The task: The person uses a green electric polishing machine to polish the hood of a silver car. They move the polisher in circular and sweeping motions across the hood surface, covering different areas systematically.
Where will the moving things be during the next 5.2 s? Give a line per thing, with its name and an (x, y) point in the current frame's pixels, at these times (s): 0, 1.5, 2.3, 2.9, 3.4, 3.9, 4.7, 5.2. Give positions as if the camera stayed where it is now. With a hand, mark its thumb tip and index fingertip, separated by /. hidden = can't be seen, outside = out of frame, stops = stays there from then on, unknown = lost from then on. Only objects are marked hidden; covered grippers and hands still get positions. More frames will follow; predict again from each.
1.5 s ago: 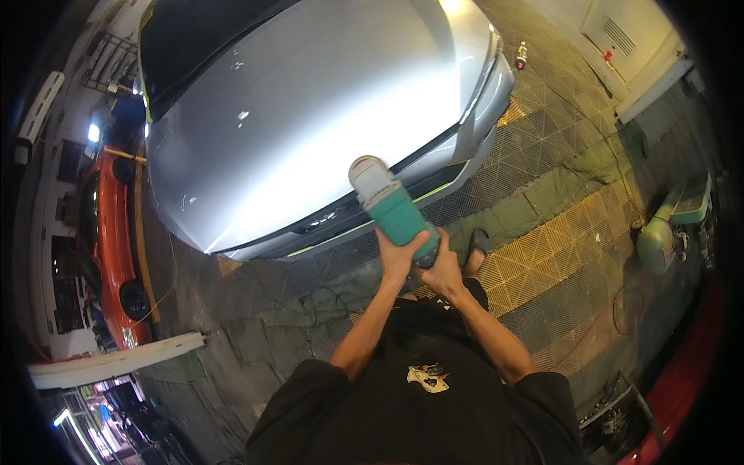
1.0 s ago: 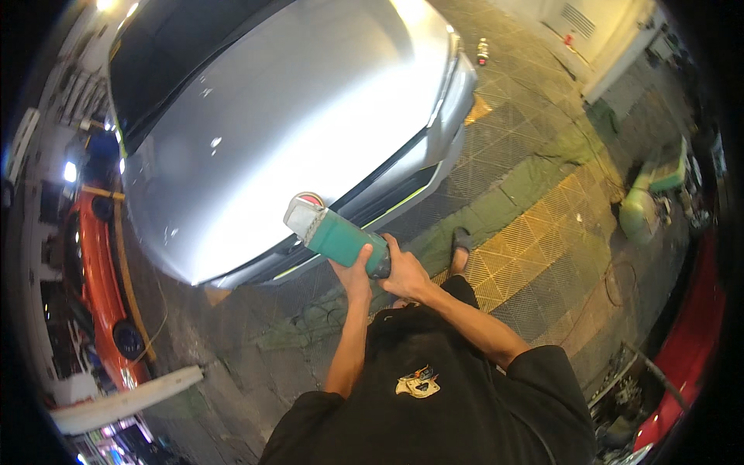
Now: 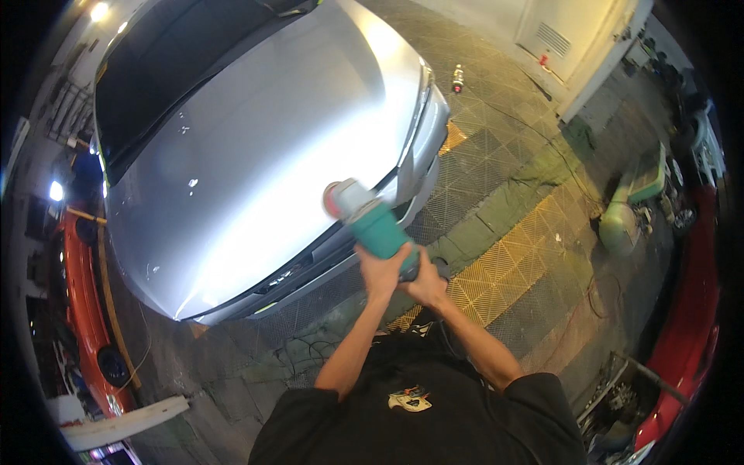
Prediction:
green electric polisher: (375, 229) (386, 160) (382, 208) (391, 183) (353, 209) (310, 232) (352, 230) (381, 208)
left hand: (406, 245)/(368, 238) (418, 173)/(376, 176) (411, 216)/(375, 216) (412, 212)/(394, 209) (377, 234)/(367, 227) (336, 249)/(334, 243) (384, 248)/(377, 243) (391, 234)/(395, 230)
right hand: (394, 283)/(411, 245) (407, 216)/(422, 183) (408, 256)/(422, 218) (400, 236)/(420, 209) (372, 259)/(392, 224) (346, 271)/(357, 229) (391, 268)/(399, 226) (405, 258)/(419, 221)

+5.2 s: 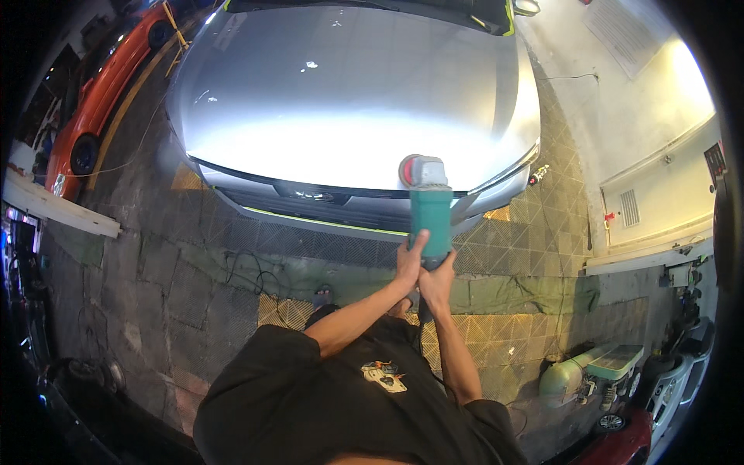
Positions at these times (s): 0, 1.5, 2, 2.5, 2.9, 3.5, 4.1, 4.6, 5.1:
green electric polisher: (430, 210) (379, 206) (451, 214) (436, 222) (351, 217) (460, 217) (429, 239) (365, 229) (440, 217)
left hand: (424, 234)/(423, 235) (371, 226)/(385, 229) (445, 232)/(436, 235) (449, 238)/(421, 219) (371, 225)/(350, 214) (476, 235)/(445, 217) (449, 252)/(418, 234) (387, 238)/(359, 225) (463, 231)/(437, 212)
right hand: (416, 260)/(446, 243) (382, 255)/(415, 231) (430, 258)/(458, 248) (414, 271)/(445, 255) (364, 272)/(395, 241) (437, 267)/(465, 252) (414, 292)/(443, 273) (380, 288)/(407, 254) (429, 273)/(460, 254)

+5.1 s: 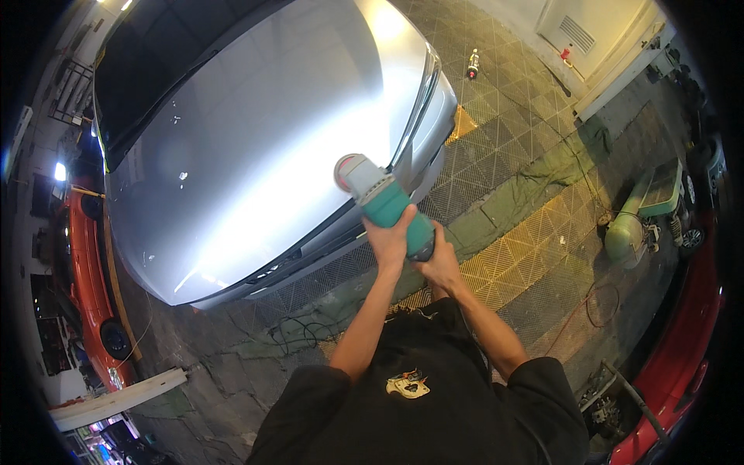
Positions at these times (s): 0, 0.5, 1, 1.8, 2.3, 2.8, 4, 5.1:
green electric polisher: (386, 206) (363, 236) (286, 279) (390, 176) (384, 194) (388, 103) (360, 64) (297, 113)
left hand: (412, 207)/(380, 202) (386, 238)/(356, 233) (293, 274)/(285, 269) (414, 174)/(392, 170) (417, 201)/(387, 203) (413, 112)/(390, 124) (365, 93)/(391, 102) (306, 144)/(337, 134)
right hand: (414, 262)/(432, 220) (397, 284)/(411, 240) (338, 308)/(331, 258) (414, 225)/(438, 191) (422, 232)/(433, 196) (417, 139)/(435, 128) (371, 89)/(390, 102) (303, 140)/(343, 130)

